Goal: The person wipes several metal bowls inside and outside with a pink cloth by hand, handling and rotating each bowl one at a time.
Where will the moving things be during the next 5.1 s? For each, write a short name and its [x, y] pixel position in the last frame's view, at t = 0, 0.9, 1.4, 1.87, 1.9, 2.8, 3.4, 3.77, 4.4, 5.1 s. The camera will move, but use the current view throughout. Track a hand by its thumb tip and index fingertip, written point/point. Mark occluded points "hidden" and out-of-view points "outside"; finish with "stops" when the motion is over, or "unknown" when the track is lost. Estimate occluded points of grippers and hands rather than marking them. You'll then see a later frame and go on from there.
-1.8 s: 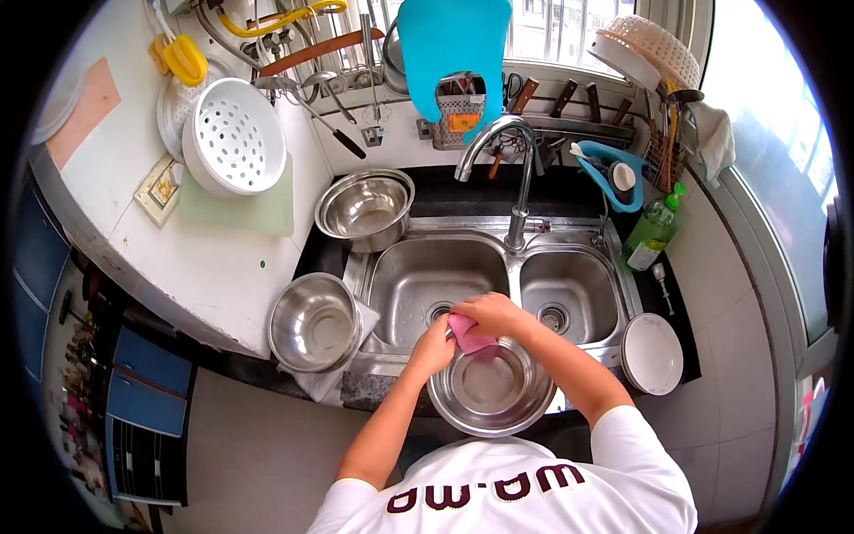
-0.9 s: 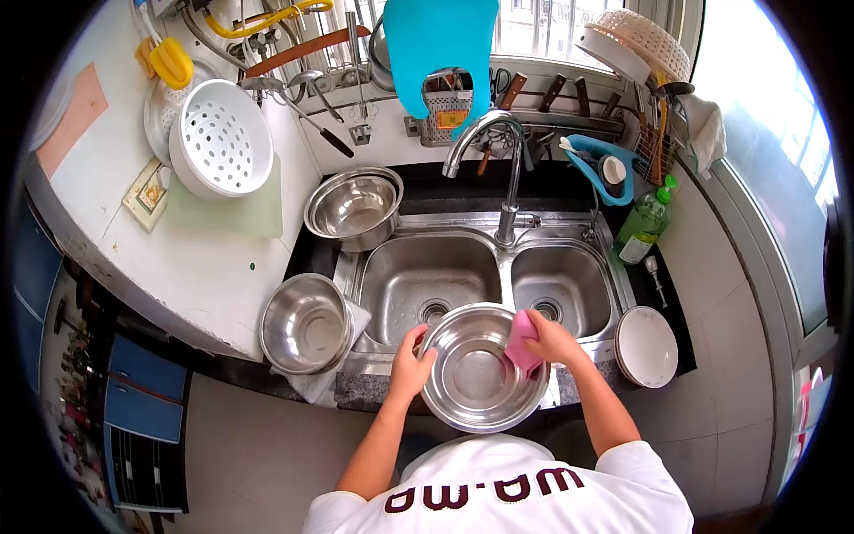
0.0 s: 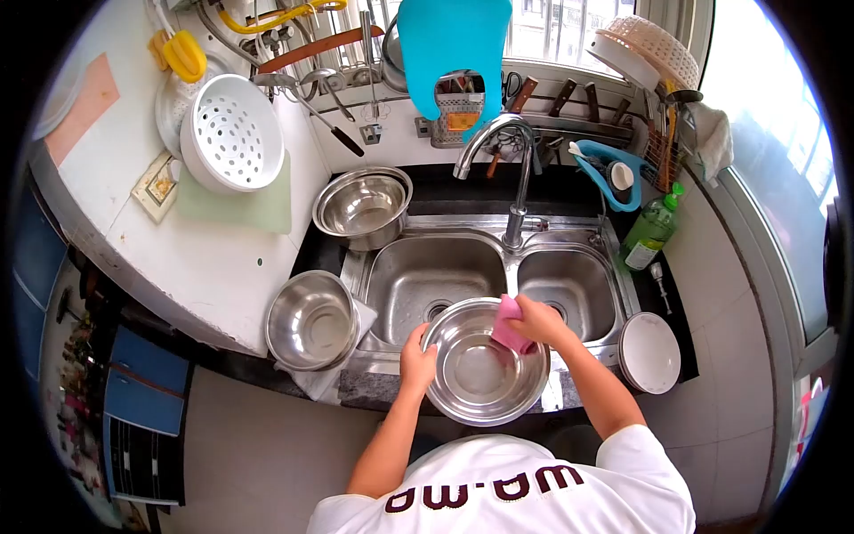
pink cloth: [511, 326] [463, 336] [524, 327] [525, 336] [522, 334] [530, 337] [500, 334] [463, 333] [527, 351] [471, 325]
left hand: [433, 347]/[428, 325] [453, 340]/[446, 318] [437, 353]/[433, 332] [434, 348]/[427, 325] [435, 345]/[428, 321] [439, 351]/[438, 330] [448, 342]/[445, 320] [444, 347]/[442, 329] [430, 362]/[421, 340] [445, 340]/[441, 320]
right hand: [509, 323]/[518, 307] [461, 326]/[443, 308] [523, 323]/[533, 306] [526, 331]/[529, 305] [522, 328]/[523, 301] [529, 332]/[540, 314] [496, 334]/[483, 311] [466, 334]/[453, 312] [528, 348]/[535, 324] [471, 323]/[464, 302]

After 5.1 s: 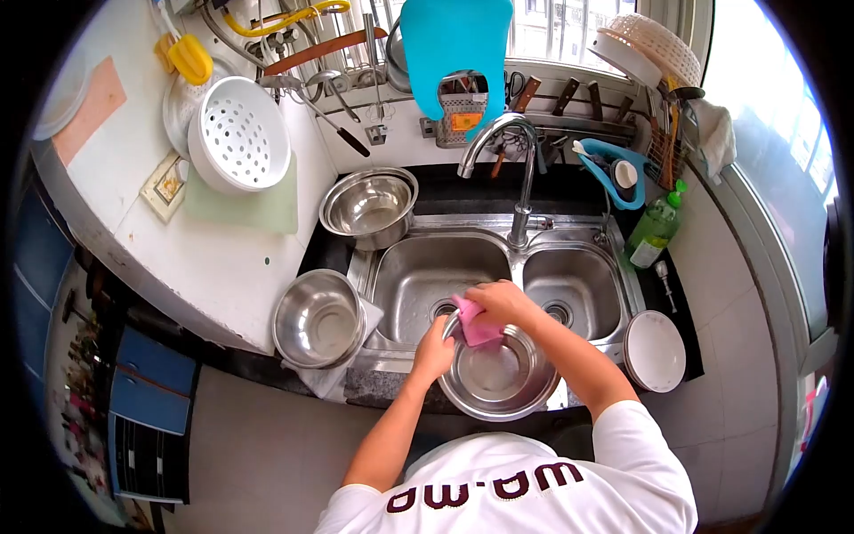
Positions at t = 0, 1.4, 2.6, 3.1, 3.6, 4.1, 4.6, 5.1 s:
pink cloth: [476, 323] [483, 320] [475, 331] [539, 352] [511, 331] [504, 319] [540, 358] [485, 328]
left hand: [450, 338]/[447, 318] [445, 350]/[444, 323] [455, 338]/[454, 320] [445, 352]/[441, 334] [454, 339]/[445, 312] [449, 340]/[447, 322] [443, 353]/[436, 336] [460, 341]/[453, 317]
right hand: [477, 321]/[469, 300] [478, 319]/[475, 298] [469, 334]/[454, 309] [539, 343]/[553, 331] [501, 325]/[501, 304] [497, 316]/[500, 299] [544, 350]/[556, 335] [477, 327]/[470, 310]

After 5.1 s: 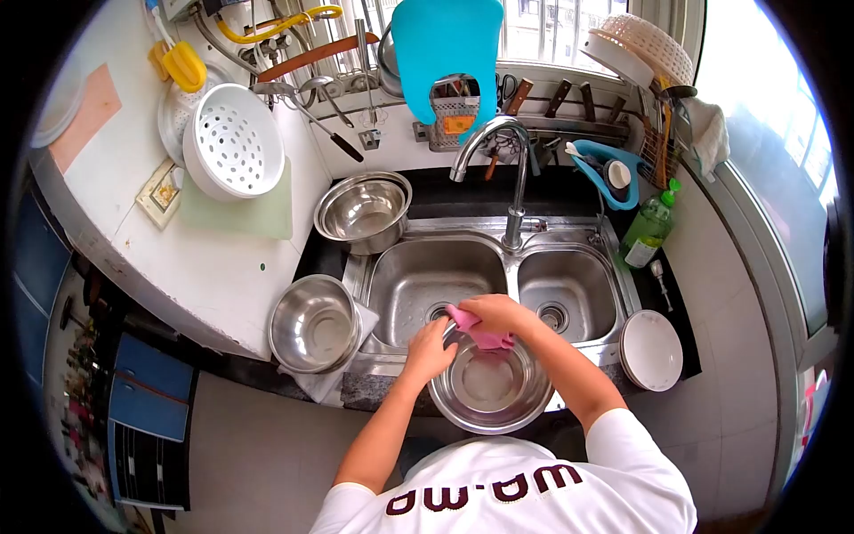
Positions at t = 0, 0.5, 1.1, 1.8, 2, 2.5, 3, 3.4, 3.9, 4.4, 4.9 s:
pink cloth: [480, 331] [514, 329] [530, 339] [496, 322] [527, 336] [531, 340] [471, 332] [531, 347] [528, 343] [488, 327] [542, 362]
right hand: [472, 329]/[465, 313] [513, 328]/[519, 312] [531, 333]/[537, 315] [488, 321]/[491, 303] [524, 330]/[534, 315] [530, 333]/[534, 315] [463, 333]/[457, 313] [528, 340]/[541, 329] [523, 333]/[525, 313] [484, 324]/[479, 307] [548, 357]/[558, 340]

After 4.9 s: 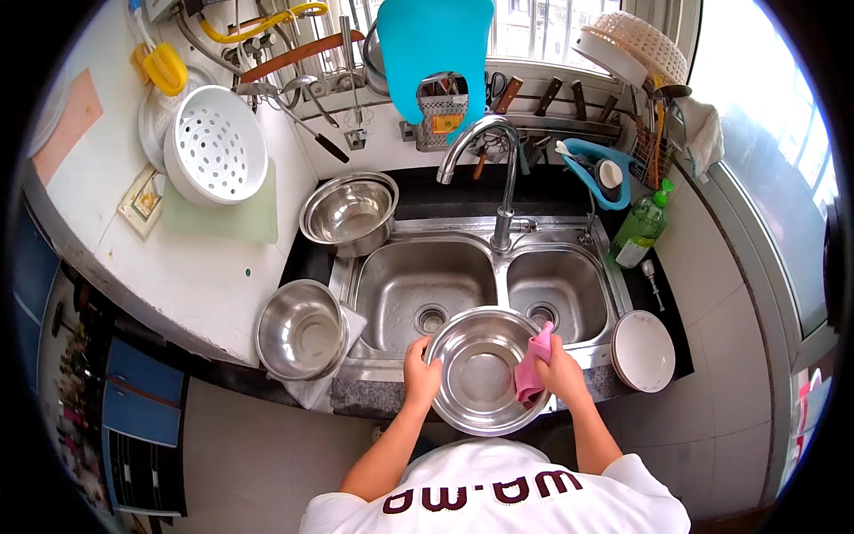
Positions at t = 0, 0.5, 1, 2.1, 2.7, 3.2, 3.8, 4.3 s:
stainless steel bowl: [487, 372] [476, 382] [479, 374] [487, 376] [486, 371] [475, 385] [477, 375] [484, 378]
pink cloth: [532, 366] [483, 337] [510, 342] [466, 336] [532, 369] [474, 339] [514, 350] [522, 351]
left hand: [436, 360]/[430, 338] [445, 341]/[441, 317] [434, 343]/[430, 325] [440, 347]/[432, 317] [435, 356]/[432, 328] [438, 349]/[431, 322] [426, 355]/[423, 324] [434, 355]/[424, 324]
right hand: [539, 361]/[549, 343] [476, 332]/[464, 306] [505, 335]/[516, 321] [464, 330]/[460, 314] [536, 361]/[550, 349] [466, 337]/[457, 316] [515, 343]/[525, 329] [518, 342]/[521, 320]

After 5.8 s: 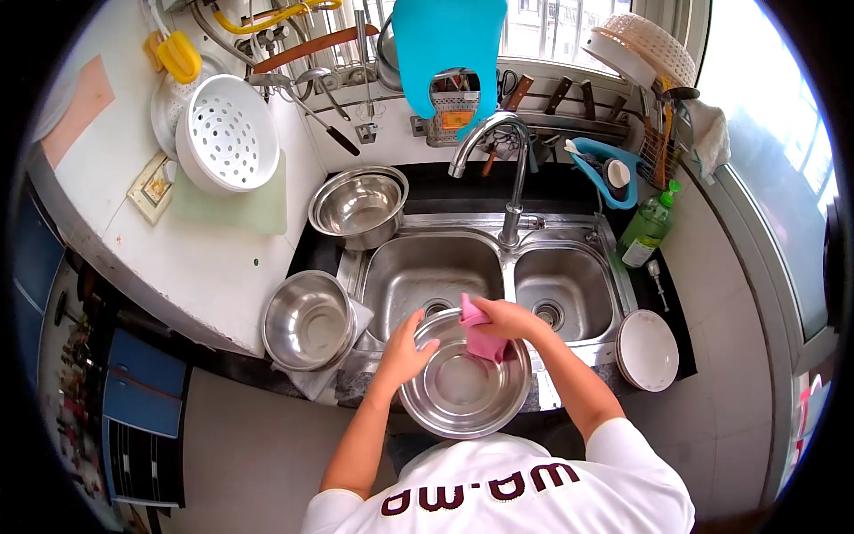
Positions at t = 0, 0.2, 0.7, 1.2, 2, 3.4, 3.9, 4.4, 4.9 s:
stainless steel bowl: [463, 375] [458, 379] [466, 370] [483, 377] [495, 362] [468, 364] [476, 364] [492, 355] [471, 359]
pink cloth: [480, 331] [457, 333] [500, 343] [510, 338] [520, 328] [498, 330] [515, 343] [454, 329] [511, 336]
left hand: [434, 342]/[417, 310] [432, 343]/[416, 308] [418, 345]/[413, 316] [432, 352]/[419, 321] [443, 345]/[434, 307] [414, 347]/[406, 311] [425, 350]/[413, 322] [441, 343]/[435, 319] [417, 358]/[410, 335]
right hand: [477, 330]/[475, 312] [444, 330]/[431, 307] [494, 338]/[508, 321] [503, 328]/[504, 311] [519, 325]/[528, 310] [499, 328]/[507, 311] [518, 337]/[522, 316] [453, 327]/[437, 312] [513, 332]/[527, 320]

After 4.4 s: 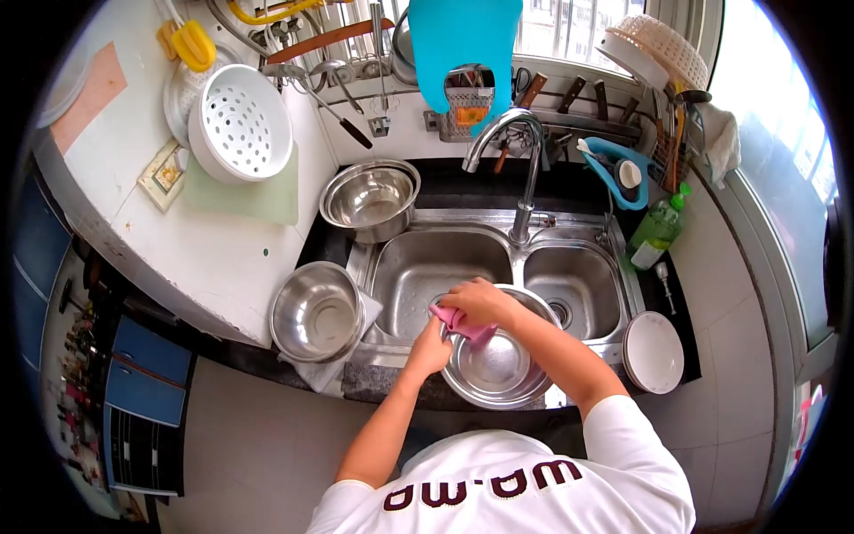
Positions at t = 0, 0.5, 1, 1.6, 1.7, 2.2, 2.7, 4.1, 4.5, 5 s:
stainless steel bowl: [500, 351] [479, 355] [478, 363] [486, 363] [486, 362] [484, 361] [476, 370] stops
pink cloth: [463, 324] [520, 333] [509, 328] [476, 318] [504, 322] [526, 351] [455, 328] [463, 326] [514, 333] [521, 347]
left hand: [449, 338]/[444, 313] [425, 352]/[418, 329] [425, 346]/[413, 319] [437, 340]/[427, 300] [434, 342]/[427, 303] [432, 347]/[424, 314] [437, 336]/[434, 311] [438, 333]/[437, 310] [435, 338]/[434, 310] [428, 346]/[420, 317]
right hand: [462, 323]/[446, 307] [521, 329]/[536, 317] [508, 323]/[507, 306] [476, 313]/[473, 293] [502, 318]/[509, 302] [532, 343]/[542, 324] [449, 329]/[436, 309] [454, 322]/[442, 302] [515, 324]/[527, 315] [520, 340]/[526, 321]

